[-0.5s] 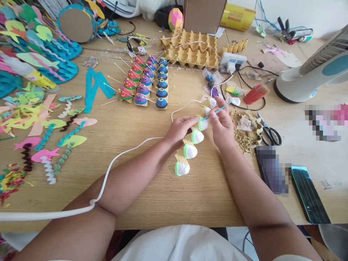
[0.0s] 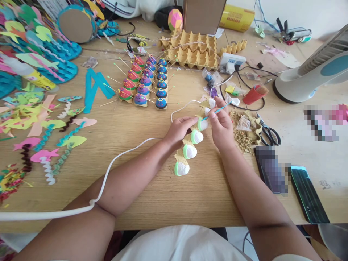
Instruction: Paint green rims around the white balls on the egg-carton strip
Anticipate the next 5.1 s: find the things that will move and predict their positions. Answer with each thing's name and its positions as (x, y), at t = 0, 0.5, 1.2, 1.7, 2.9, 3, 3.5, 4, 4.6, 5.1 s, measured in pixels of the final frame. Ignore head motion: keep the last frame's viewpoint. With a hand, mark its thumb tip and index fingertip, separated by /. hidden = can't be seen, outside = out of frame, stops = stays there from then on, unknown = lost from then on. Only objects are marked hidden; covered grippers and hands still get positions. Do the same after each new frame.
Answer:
egg-carton strip with white balls: (197, 133) (198, 126) (198, 123) (198, 137) stops
thin blue sculpting tool: (215, 112) (229, 110) (216, 117) (210, 122) hidden hidden hidden hidden (225, 124) (217, 121)
small clear bag of green clay: hidden (220, 122) (220, 122) (220, 122) (220, 118) (219, 117) (217, 112) (212, 115) (199, 109) (200, 110)
left hand: (206, 115)/(201, 122) (200, 110)/(196, 118) (191, 109)/(193, 116) unknown
right hand: (211, 112)/(206, 117) (233, 105)/(225, 109) (206, 114)/(210, 115) (202, 125)/(203, 121) (216, 120)/(221, 120) (218, 118)/(222, 119) (218, 112)/(221, 113) (214, 114)/(215, 111) (207, 116)/(212, 117) (205, 119)/(203, 120)

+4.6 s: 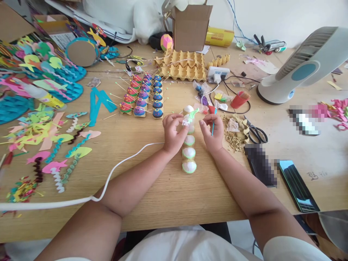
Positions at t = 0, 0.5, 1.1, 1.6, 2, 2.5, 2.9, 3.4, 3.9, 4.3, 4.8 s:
thin blue sculpting tool: (213, 127) (207, 125) (205, 126) (207, 127) (204, 126) (206, 126) (202, 116) (201, 116) (208, 125) (205, 125) (204, 127)
small clear bag of green clay: (190, 116) (191, 116) (191, 118) (192, 123) (192, 121) (195, 122) (197, 125) (193, 125) (194, 121) (191, 123) (192, 125)
left hand: (188, 124)/(187, 123) (191, 124)/(190, 124) (187, 120)/(186, 122) (188, 122)/(187, 123) (189, 123)/(188, 118) (193, 124)/(193, 126) (193, 124)/(193, 127) (188, 121)/(188, 124) (195, 127)/(190, 117) (194, 125)/(192, 121) (190, 123)/(189, 124)
right hand: (197, 121)/(202, 122) (196, 124)/(195, 125) (193, 124)/(194, 128) (197, 124)/(199, 128) (193, 126)/(194, 125) (197, 123)/(197, 129) (200, 120)/(201, 126) (199, 121)/(197, 125) (197, 122)/(197, 123) (194, 124)/(194, 127) (192, 126)/(193, 130)

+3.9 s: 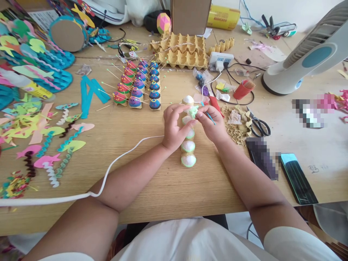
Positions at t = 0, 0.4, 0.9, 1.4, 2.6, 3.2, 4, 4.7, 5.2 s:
small clear bag of green clay: (194, 112) (191, 115) (191, 116) (195, 109) (190, 112) (195, 119) (191, 114) (198, 111) (194, 116)
small piece of green clay: hidden hidden hidden hidden hidden (182, 110) (183, 105) (183, 101) (186, 107)
left hand: (195, 119)/(189, 107) (194, 117)/(191, 112) (190, 115)/(189, 116) (180, 108)/(182, 109) (191, 115)/(184, 107) (191, 115)/(184, 108) (192, 115)/(189, 112) (191, 121)/(182, 99) (199, 126)/(188, 104)
right hand: (197, 113)/(197, 115) (194, 115)/(194, 119) (191, 117)/(193, 122) (203, 108)/(202, 113) (198, 110)/(200, 114) (201, 109)/(203, 115) (199, 111)/(203, 116) (204, 110)/(207, 111) (198, 117)/(202, 112)

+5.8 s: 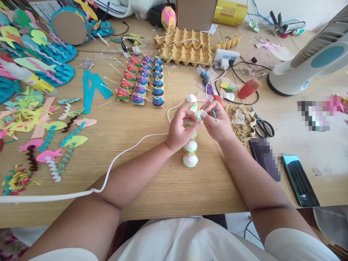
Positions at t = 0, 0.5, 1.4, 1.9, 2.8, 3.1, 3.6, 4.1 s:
thin blue sculpting tool: (214, 112) (217, 110) (229, 107) (228, 106) (212, 111) (206, 117) (212, 114) (214, 114)
small clear bag of green clay: (200, 115) (207, 111) (214, 103) hidden hidden (230, 118) stops
small piece of green clay: (194, 107) (189, 102) (181, 101) (178, 106) (178, 110) (191, 116) hidden hidden
left hand: (203, 126)/(195, 104) (198, 119)/(190, 101) (180, 108)/(182, 99) (173, 104)/(178, 106) (175, 98)/(174, 103) (190, 108)/(188, 106) (172, 99)/(174, 101) (175, 124)/(175, 123)
right hand: (200, 114)/(208, 113) (206, 107)/(212, 108) (218, 102)/(222, 103) (226, 110)/(229, 95) (206, 109)/(209, 108) (189, 124)/(192, 116) (203, 111)/(205, 118) (208, 108)/(209, 121)

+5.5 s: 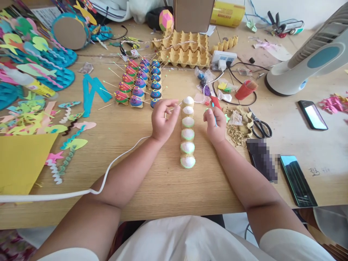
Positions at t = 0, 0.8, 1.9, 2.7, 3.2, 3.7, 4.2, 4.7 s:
thin blue sculpting tool: (214, 113) (205, 122) (208, 116) (203, 123) (204, 121) (205, 122) (205, 119) (207, 117)
small piece of green clay: hidden (196, 121) (187, 114) (193, 120) (191, 121) (194, 120) (196, 118) (195, 117)
left hand: (180, 108)/(179, 103) (198, 124)/(201, 118) (185, 110)/(183, 120) (192, 115)/(189, 126) (188, 115)/(188, 131) (196, 121)/(193, 123) (191, 117)/(186, 128) (195, 119)/(191, 122)
right hand: (208, 109)/(205, 121) (201, 118)/(200, 130) (203, 114)/(195, 120) (195, 120)/(197, 129) (194, 119)/(196, 126) (201, 117)/(200, 130) (195, 119)/(195, 123) (196, 120)/(197, 122)

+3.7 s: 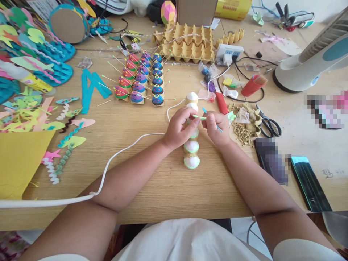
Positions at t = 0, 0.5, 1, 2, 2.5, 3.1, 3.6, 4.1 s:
left hand: (201, 118)/(198, 120) (197, 113)/(190, 126) (201, 116)/(196, 119) (200, 115)/(200, 113) (195, 110)/(193, 123) (198, 114)/(197, 106) (200, 116)/(199, 116) (195, 112)/(194, 120)
right hand: (208, 114)/(205, 128) (201, 116)/(200, 120) (202, 117)/(202, 119) (205, 112)/(201, 120) (204, 110)/(202, 121) (202, 111)/(203, 121) (200, 114)/(200, 118) (196, 118)/(201, 119)

